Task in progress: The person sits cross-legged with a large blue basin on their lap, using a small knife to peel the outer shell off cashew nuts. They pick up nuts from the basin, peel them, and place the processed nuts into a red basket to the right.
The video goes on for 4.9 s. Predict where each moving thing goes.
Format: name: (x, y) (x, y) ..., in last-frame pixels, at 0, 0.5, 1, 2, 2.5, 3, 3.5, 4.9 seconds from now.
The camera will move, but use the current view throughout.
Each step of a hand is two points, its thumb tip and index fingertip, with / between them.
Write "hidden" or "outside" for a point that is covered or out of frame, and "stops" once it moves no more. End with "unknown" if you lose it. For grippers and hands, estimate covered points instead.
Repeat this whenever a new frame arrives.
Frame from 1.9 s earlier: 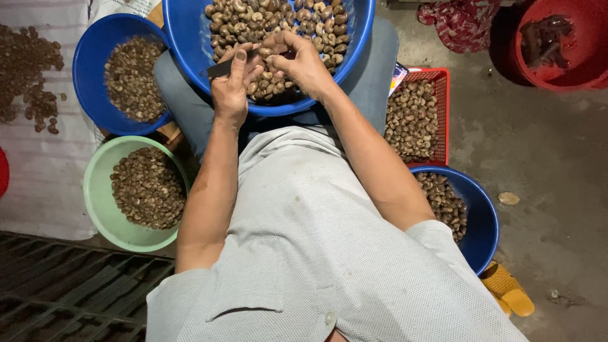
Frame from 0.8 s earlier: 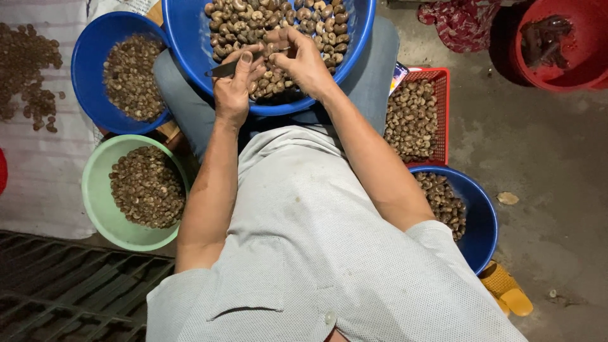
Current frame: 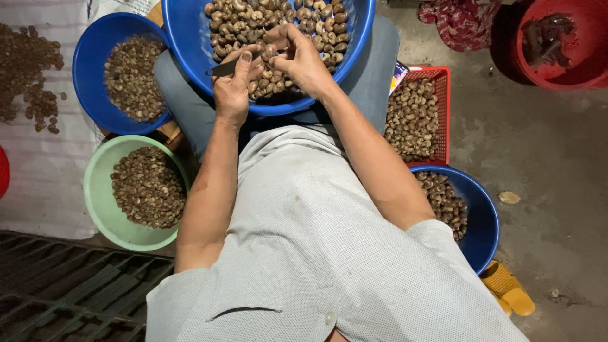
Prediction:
cashew nut: (269, 56) (271, 55) (331, 60) hidden hidden hidden hidden hidden
right hand: (276, 64)/(269, 36) (276, 63)/(268, 36) (335, 65)/(335, 46) (408, 80)/(406, 66) (292, 67)/(289, 64) (289, 67)/(289, 69) (265, 52)/(268, 48) (265, 54)/(264, 54)

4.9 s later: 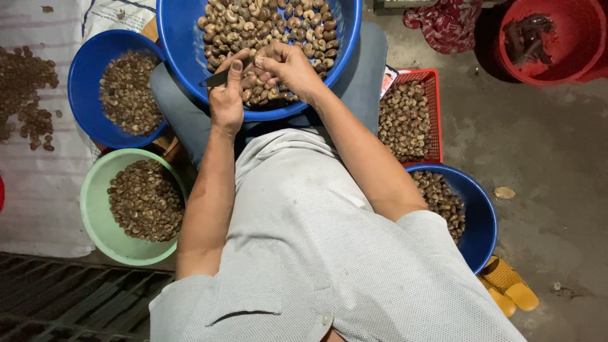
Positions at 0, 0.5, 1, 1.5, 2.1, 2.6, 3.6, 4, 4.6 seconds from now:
right hand: (260, 62)/(258, 62) (266, 67)/(258, 52) (263, 63)/(268, 64) (266, 59)/(258, 50) (262, 62)/(258, 54) (259, 61)/(255, 44) (256, 63)/(256, 56) stops

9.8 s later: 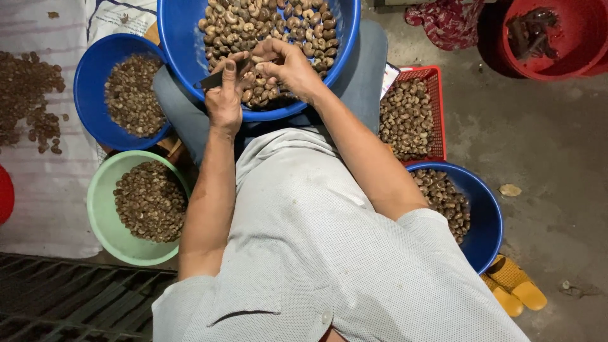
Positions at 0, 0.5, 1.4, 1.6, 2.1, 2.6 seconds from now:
small dark knife: (221, 77) (225, 78) (226, 77) (228, 78) (231, 79) (237, 77)
cashew nut: (258, 65) (259, 60) (261, 60) (286, 53) hidden hidden
left hand: (232, 64)/(241, 55) (237, 65)/(247, 57) (238, 64)/(244, 56) (239, 66)/(246, 60) (244, 69)/(249, 61) (251, 67)/(255, 60)
right hand: (261, 68)/(254, 53) (264, 65)/(257, 50) (269, 66)/(265, 26) (284, 60)/(290, 24) (424, 172)/(427, 165) (432, 191)/(444, 183)

